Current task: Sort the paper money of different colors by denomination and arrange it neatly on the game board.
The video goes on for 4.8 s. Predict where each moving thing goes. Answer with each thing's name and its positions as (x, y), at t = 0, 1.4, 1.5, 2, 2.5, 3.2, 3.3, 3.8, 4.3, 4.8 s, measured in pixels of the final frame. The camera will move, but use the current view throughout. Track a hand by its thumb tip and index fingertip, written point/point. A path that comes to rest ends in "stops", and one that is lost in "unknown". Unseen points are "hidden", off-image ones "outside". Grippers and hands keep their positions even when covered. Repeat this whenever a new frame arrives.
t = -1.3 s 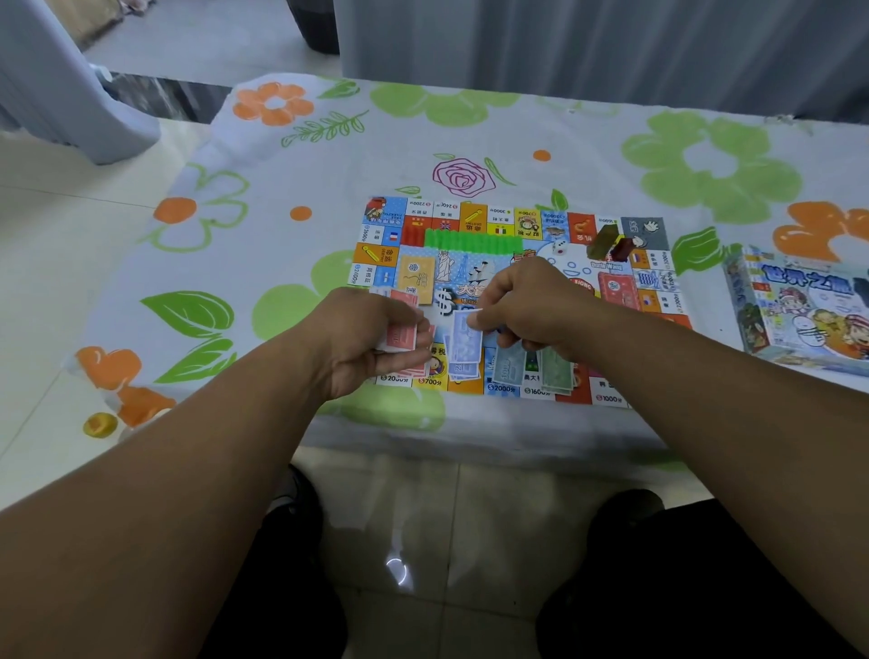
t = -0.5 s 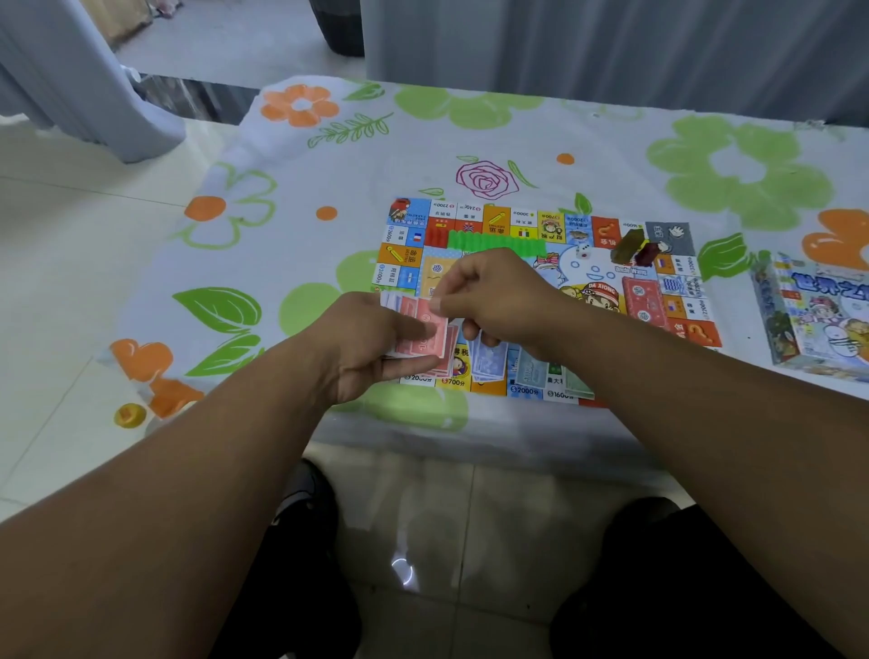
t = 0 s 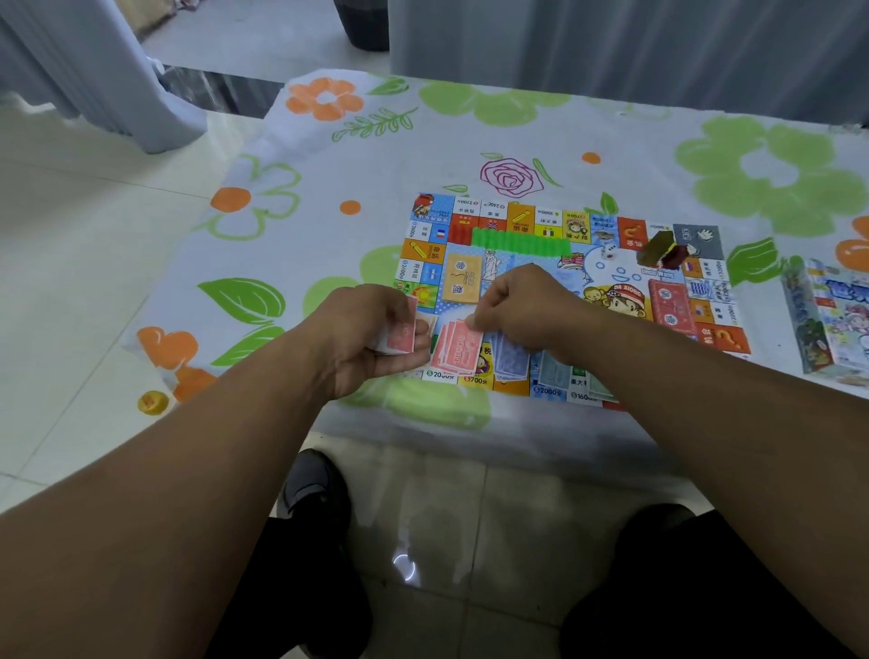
stack of mixed paper money: (396, 329) (414, 321) (419, 321) (435, 319) (450, 318) (483, 320) (482, 320) (489, 321) (498, 321) (501, 323)
red banknote: (401, 326) (476, 351) stops
blue banknote: hidden (431, 321) (442, 321) (513, 335) (515, 357) stops
teal banknote: hidden hidden hidden (439, 319) (457, 318) (554, 333) (561, 345) (558, 364) (558, 364) hidden
teal banknote: hidden hidden hidden hidden hidden (492, 319) (492, 320) (500, 320) (547, 325) (559, 357)
left hand: (405, 321)/(416, 313) (431, 330)/(439, 308) (441, 331)/(445, 308) (457, 331)/(458, 319) (453, 326)/(468, 312) (506, 331)/(508, 319) (504, 326)/(507, 321) (496, 329)/(507, 314) (527, 327)/(525, 317) (504, 329)/(516, 315)
right hand: (468, 323)/(481, 323) (468, 296)/(475, 307) (459, 288)/(469, 303) (522, 318)/(530, 320) (518, 315)/(529, 319) (557, 309)/(563, 311) (565, 324)/(572, 328) (562, 323)/(573, 323) (560, 308)/(564, 307) (568, 328)/(576, 327)

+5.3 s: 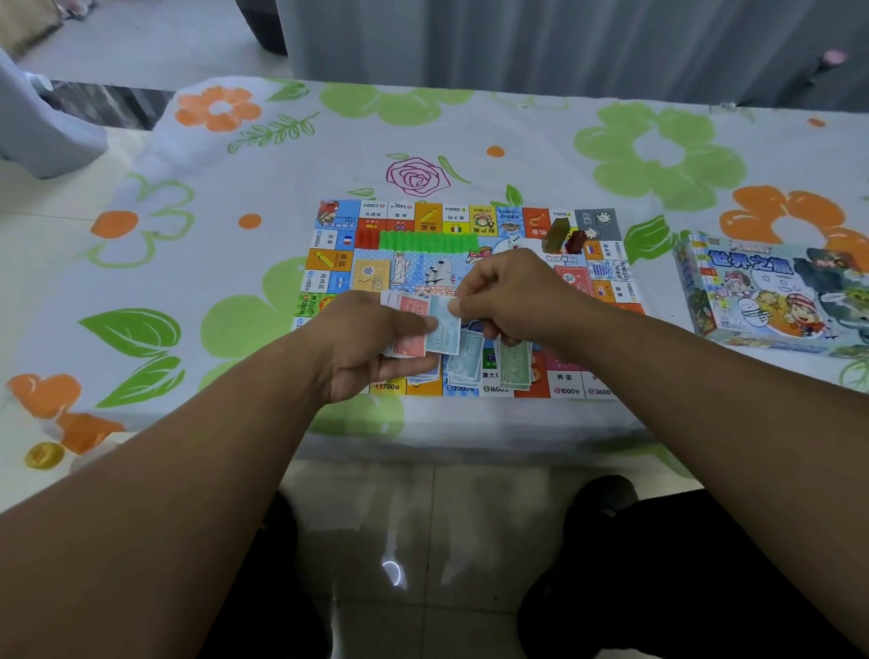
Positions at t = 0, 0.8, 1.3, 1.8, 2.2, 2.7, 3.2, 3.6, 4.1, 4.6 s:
stack of mixed paper money: (403, 325) (384, 327) (317, 315) (312, 320) (337, 316) (377, 311) (431, 324) (451, 330) (464, 328) (449, 329)
teal banknote: (443, 325) (462, 361) stops
red banknote: (411, 326) (411, 327) (378, 316) (369, 353) (370, 369) stops
green banknote: hidden hidden (317, 312) (310, 317) (348, 310) (409, 309) (510, 346) (517, 361) (517, 361) hidden
green banknote: hidden hidden hidden hidden hidden hidden (436, 324) (459, 329) (495, 334) (522, 355)
left hand: (433, 330)/(432, 317) (409, 340)/(410, 316) (331, 308)/(341, 307) (312, 321)/(332, 306) (345, 329)/(362, 304) (409, 325)/(416, 304) (448, 337)/(451, 330) (456, 336)/(467, 323) (492, 344)/(494, 324) (454, 329)/(465, 317)
right hand: (453, 306)/(463, 307) (422, 294)/(436, 308) (387, 295)/(393, 298) (373, 329)/(387, 324) (360, 269)/(371, 297) (417, 288)/(425, 292) (513, 325)/(521, 333) (523, 331)/(535, 336) (504, 311)/(509, 320) (523, 335)/(534, 339)

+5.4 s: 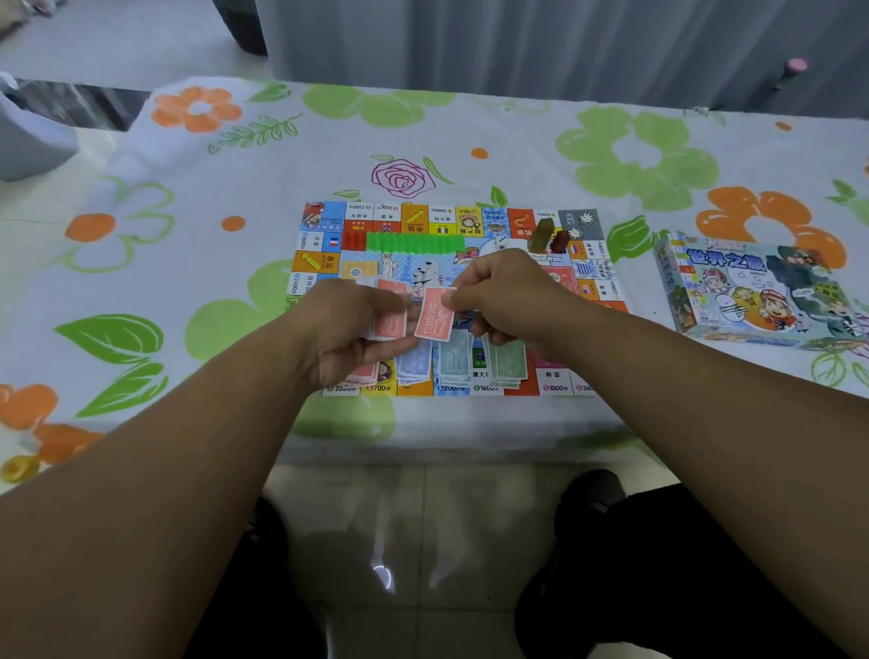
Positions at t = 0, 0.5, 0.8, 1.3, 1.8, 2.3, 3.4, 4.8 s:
stack of mixed paper money: (387, 311) (321, 306) (320, 320) (319, 321) (307, 328) (369, 312) (440, 323) (403, 325)
red banknote: (436, 314) (361, 347) (356, 361) (356, 361) hidden hidden hidden hidden
red banknote: (391, 310) (321, 303) (321, 319) (350, 322) (358, 352) (359, 373) stops
green banknote: hidden hidden hidden (326, 317) (310, 327) (385, 309) (508, 365) (508, 365)
left hand: (406, 307)/(410, 303) (326, 298)/(342, 287) (310, 326)/(336, 306) (341, 330)/(346, 313) (319, 313)/(326, 309) (383, 319)/(390, 292) (442, 331)/(452, 318) (432, 341)/(434, 326)
right hand: (448, 298)/(453, 302) (379, 333)/(392, 331) (379, 330)/(391, 328) (365, 306)/(375, 306) (365, 332)/(380, 330) (404, 261)/(407, 293) (512, 324)/(518, 329) (439, 303)/(448, 311)

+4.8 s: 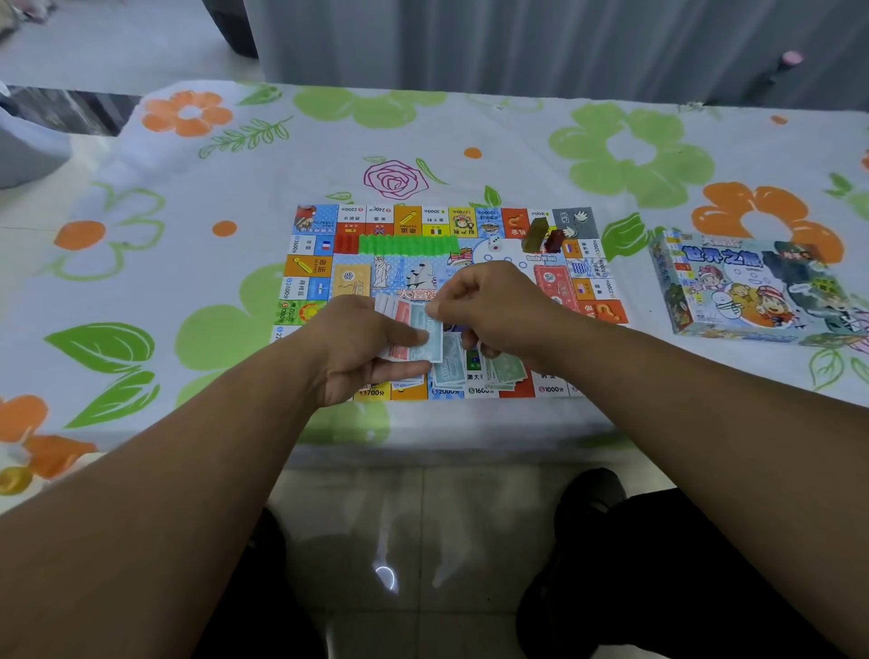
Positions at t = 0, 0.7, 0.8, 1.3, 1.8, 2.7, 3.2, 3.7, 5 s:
stack of mixed paper money: (395, 329) (381, 327) (385, 327) (344, 323) (285, 327) (338, 324) (335, 326) (346, 327) (333, 332)
teal banknote: (425, 332) (449, 362) stops
red banknote: (402, 329) (387, 327) (391, 327) (379, 325) (345, 357) (349, 379) stops
blue banknote: hidden hidden hidden (349, 323) (283, 324) (382, 320) (404, 359) (404, 359) hidden
blue banknote: hidden hidden hidden hidden hidden (340, 324) (337, 325) (372, 327) (393, 347)
left hand: (425, 344)/(427, 329) (383, 332)/(394, 317) (390, 334)/(394, 321) (372, 329)/(371, 306) (288, 316)/(304, 308) (360, 330)/(366, 307) (335, 330)/(353, 315) (372, 341)/(380, 310) (342, 331)/(353, 316)
right hand: (432, 306)/(441, 314) (458, 331)/(467, 328) (453, 323)/(459, 322) (394, 305)/(402, 310) (356, 332)/(366, 335) (391, 299)/(401, 304) (408, 328)/(414, 327) (375, 299)/(393, 312) (402, 333)/(412, 329)

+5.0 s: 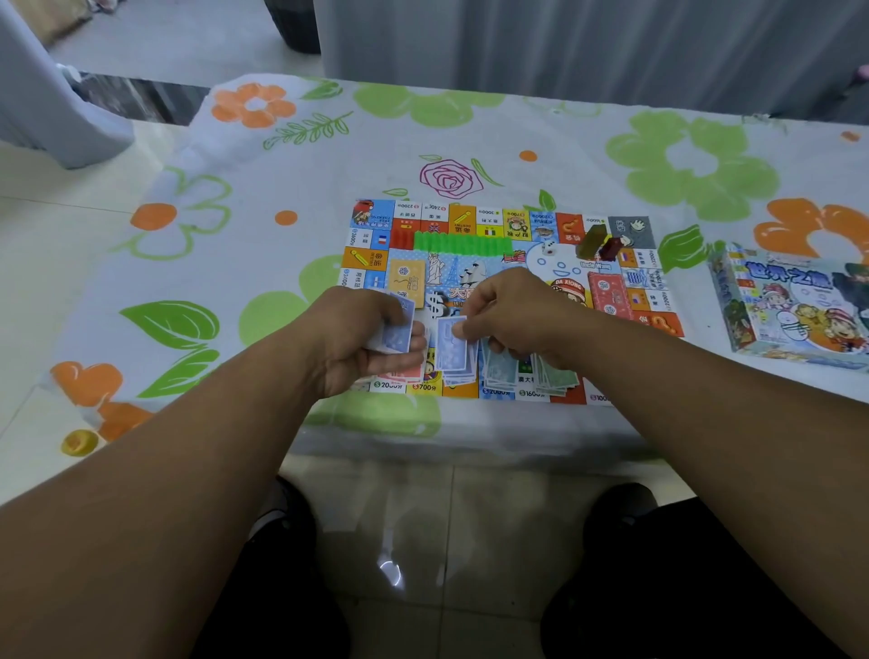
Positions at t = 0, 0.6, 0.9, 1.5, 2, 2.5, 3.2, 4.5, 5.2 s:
stack of mixed paper money: (391, 325) (403, 323) (393, 322) (425, 329) (486, 332) (487, 338) (485, 331) (412, 326) (418, 327)
blue banknote: (451, 344) (459, 360) hidden hidden hidden hidden hidden hidden hidden
blue banknote: (396, 323) (433, 327) (453, 336) (465, 356) hidden hidden hidden hidden hidden
green banknote: hidden (409, 323) (397, 322) (432, 328) (511, 341) (552, 364) (554, 372) stops
blue banknote: hidden hidden hidden hidden (495, 331) (496, 337) (516, 331) (461, 366) hidden
blue banknote: hidden hidden hidden hidden hidden hidden (504, 331) (452, 331) (468, 365)
left hand: (401, 324)/(410, 311) (424, 337)/(436, 308) (407, 334)/(415, 311) (425, 335)/(441, 325) (515, 351)/(515, 333) (497, 341)/(505, 332) (512, 345)/(510, 330) (434, 340)/(435, 321) (416, 335)/(429, 321)
right hand: (458, 330)/(467, 327) (435, 301)/(446, 309) (462, 317)/(469, 317) (526, 311)/(530, 313) (532, 324)/(534, 321) (568, 342)/(570, 339) (524, 312)/(531, 312) (457, 315)/(466, 312) (464, 306)/(475, 318)

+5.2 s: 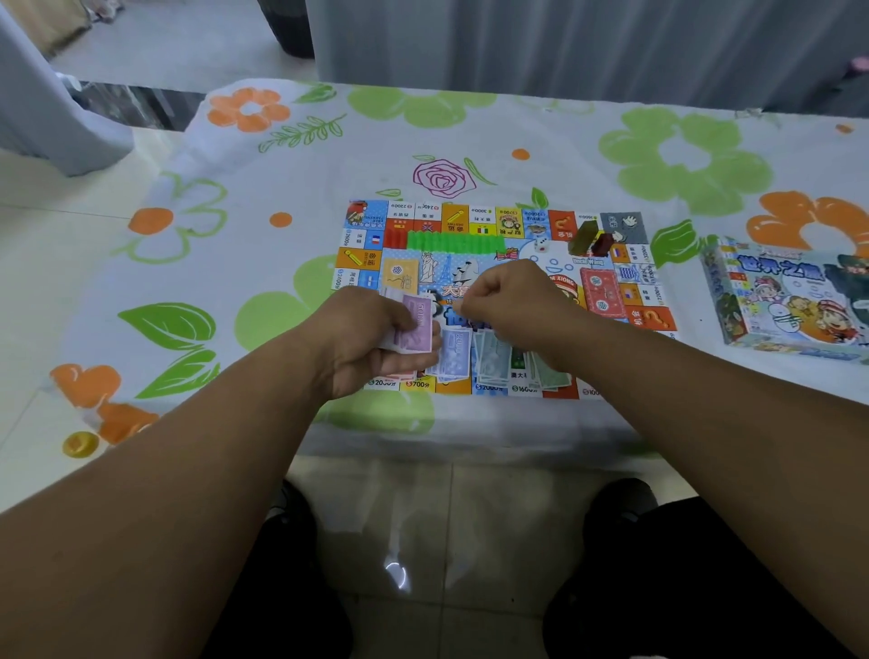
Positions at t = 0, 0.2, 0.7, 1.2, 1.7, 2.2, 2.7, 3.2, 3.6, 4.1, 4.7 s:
stack of mixed paper money: (410, 325) (418, 326) (487, 330) (517, 347) (527, 348) (533, 342) (538, 344) (530, 342) (520, 342) (485, 327) (408, 325)
purple banknote: (417, 323) (444, 330) (561, 348) (592, 357) (590, 366) hidden hidden hidden hidden hidden hidden
purple banknote: hidden hidden (492, 329) (524, 346) (534, 347) (599, 351) (597, 369) hidden hidden hidden hidden
purple banknote: hidden hidden hidden hidden hidden (538, 343) (551, 346) (597, 354) (592, 374) stops
blue banknote: hidden hidden hidden hidden hidden hidden hidden (536, 343) (527, 343) (519, 330) (460, 340)
left hand: (408, 333)/(421, 318) (443, 340)/(441, 321) (504, 336)/(505, 332) (534, 351)/(533, 345) (534, 351)/(537, 340) (553, 353)/(553, 342) (553, 353)/(552, 334) (546, 346)/(550, 341) (523, 343)/(531, 332) (517, 337)/(512, 321) (421, 310)/(427, 307)
right hand: (455, 303)/(467, 315) (455, 305)/(465, 314) (568, 323)/(573, 330) (605, 343)/(603, 338) (595, 334)/(599, 335) (611, 336)/(616, 335) (603, 334)/(606, 336) (605, 336)/(611, 335) (605, 339)/(610, 334) (524, 310)/(529, 308) (478, 324)/(482, 327)

